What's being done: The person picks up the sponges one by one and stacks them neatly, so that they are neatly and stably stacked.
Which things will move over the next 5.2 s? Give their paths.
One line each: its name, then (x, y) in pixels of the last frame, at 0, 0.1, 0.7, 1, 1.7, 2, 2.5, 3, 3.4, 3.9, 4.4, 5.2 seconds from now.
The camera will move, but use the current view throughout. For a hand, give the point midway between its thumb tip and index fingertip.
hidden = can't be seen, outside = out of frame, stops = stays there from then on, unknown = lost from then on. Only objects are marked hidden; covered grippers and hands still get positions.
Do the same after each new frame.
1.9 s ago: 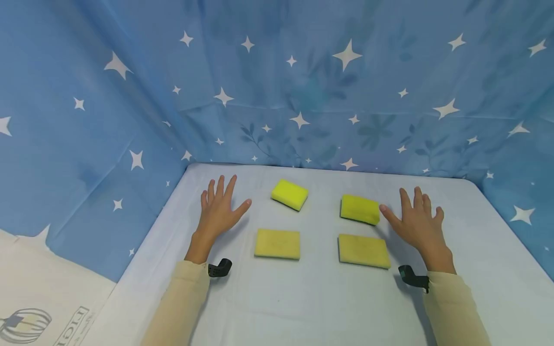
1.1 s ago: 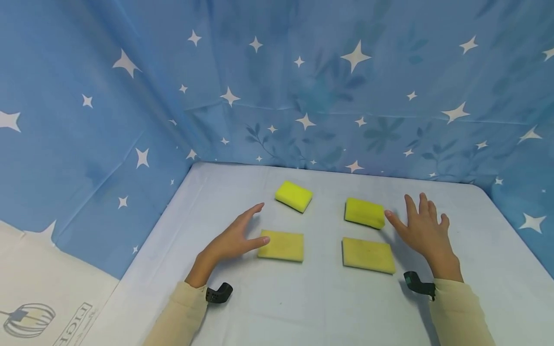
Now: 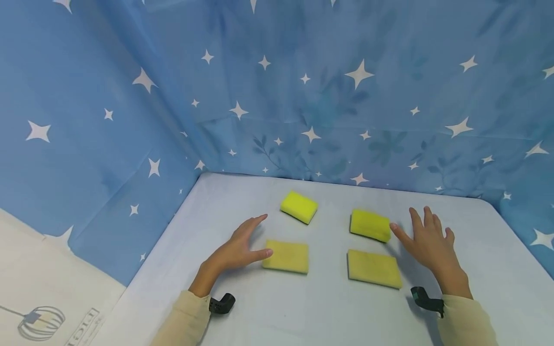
left hand: (273, 234) (273, 235) (277, 243) (280, 252) stops
right hand: (407, 219) (409, 219) (411, 219) (410, 219) (407, 218) (407, 221) (397, 232) (392, 250) (387, 262) (384, 269) stops

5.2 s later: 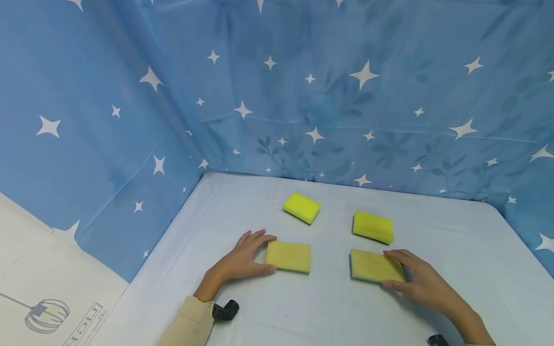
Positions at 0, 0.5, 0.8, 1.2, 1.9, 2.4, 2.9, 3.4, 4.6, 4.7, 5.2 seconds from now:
pale yellow sponge: (377, 267) (368, 259) (363, 254) (357, 253) (343, 245) (332, 242) (320, 242) (308, 244) (290, 249) stops
right hand: (386, 268) (379, 260) (374, 255) (367, 254) (353, 246) (342, 244) (329, 243) (317, 245) (299, 249) stops

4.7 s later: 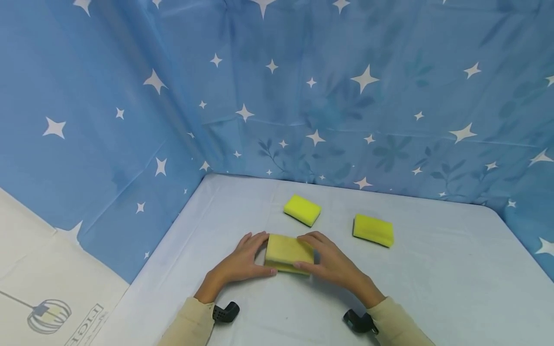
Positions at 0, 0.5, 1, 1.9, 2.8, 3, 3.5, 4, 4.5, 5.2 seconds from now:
right hand: (299, 252) (298, 255) (297, 256) (309, 241) (335, 224) (341, 221) (363, 217) (380, 218) (388, 221) (384, 229)

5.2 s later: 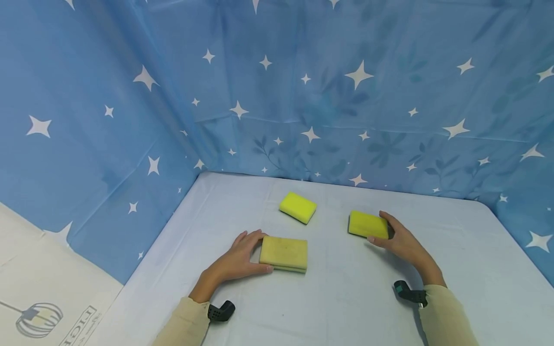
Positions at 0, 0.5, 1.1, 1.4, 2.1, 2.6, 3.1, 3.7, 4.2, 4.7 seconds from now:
bright yellow sponge: (369, 226) (368, 226) (368, 226) (367, 226) (364, 224) (361, 223) (356, 220) (346, 218) (342, 217) (332, 220)
right hand: (380, 226) (381, 229) (380, 229) (380, 228) (377, 225) (373, 224) (368, 222) (359, 220) (354, 220) (345, 222)

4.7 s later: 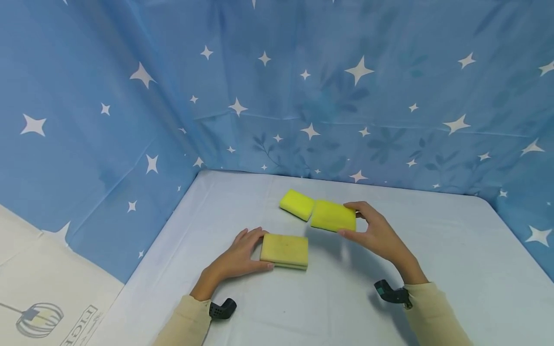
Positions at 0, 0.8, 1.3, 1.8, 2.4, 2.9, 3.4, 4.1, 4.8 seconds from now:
bright yellow sponge: (333, 217) (314, 227) (300, 235) (291, 242) stops
right hand: (345, 219) (325, 228) (311, 237) (302, 244) (299, 245) (299, 246) (301, 239) (317, 222) (321, 207)

